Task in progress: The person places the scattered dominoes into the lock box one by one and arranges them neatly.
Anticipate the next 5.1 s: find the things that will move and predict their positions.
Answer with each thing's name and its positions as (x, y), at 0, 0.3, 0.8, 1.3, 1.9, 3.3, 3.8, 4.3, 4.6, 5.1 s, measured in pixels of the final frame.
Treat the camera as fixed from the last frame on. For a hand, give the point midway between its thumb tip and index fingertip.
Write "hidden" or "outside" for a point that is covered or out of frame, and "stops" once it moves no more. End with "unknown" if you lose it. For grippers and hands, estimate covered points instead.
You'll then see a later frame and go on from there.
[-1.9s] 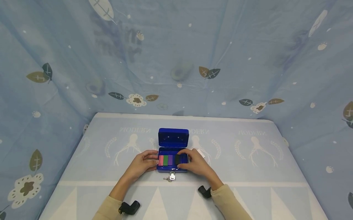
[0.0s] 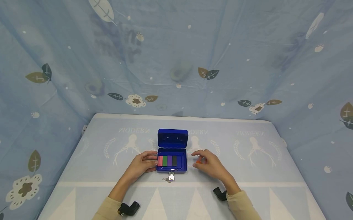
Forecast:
orange domino: (199, 163) (199, 163) (199, 163) (201, 165) (201, 164) (181, 160) (179, 160) stops
right hand: (191, 161) (195, 162) (200, 164) (200, 166) (199, 165) (180, 163) (177, 161) stops

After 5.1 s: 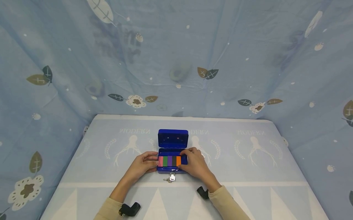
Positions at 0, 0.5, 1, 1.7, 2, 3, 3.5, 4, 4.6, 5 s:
white domino: (201, 154) (201, 154) (201, 154) (201, 155) (201, 155) (197, 157) (192, 158) (186, 159) (182, 160) (184, 161)
right hand: (177, 161) (191, 155) (198, 152) (199, 155) (199, 156) (195, 159) (190, 160) (184, 161) (181, 161) (181, 161)

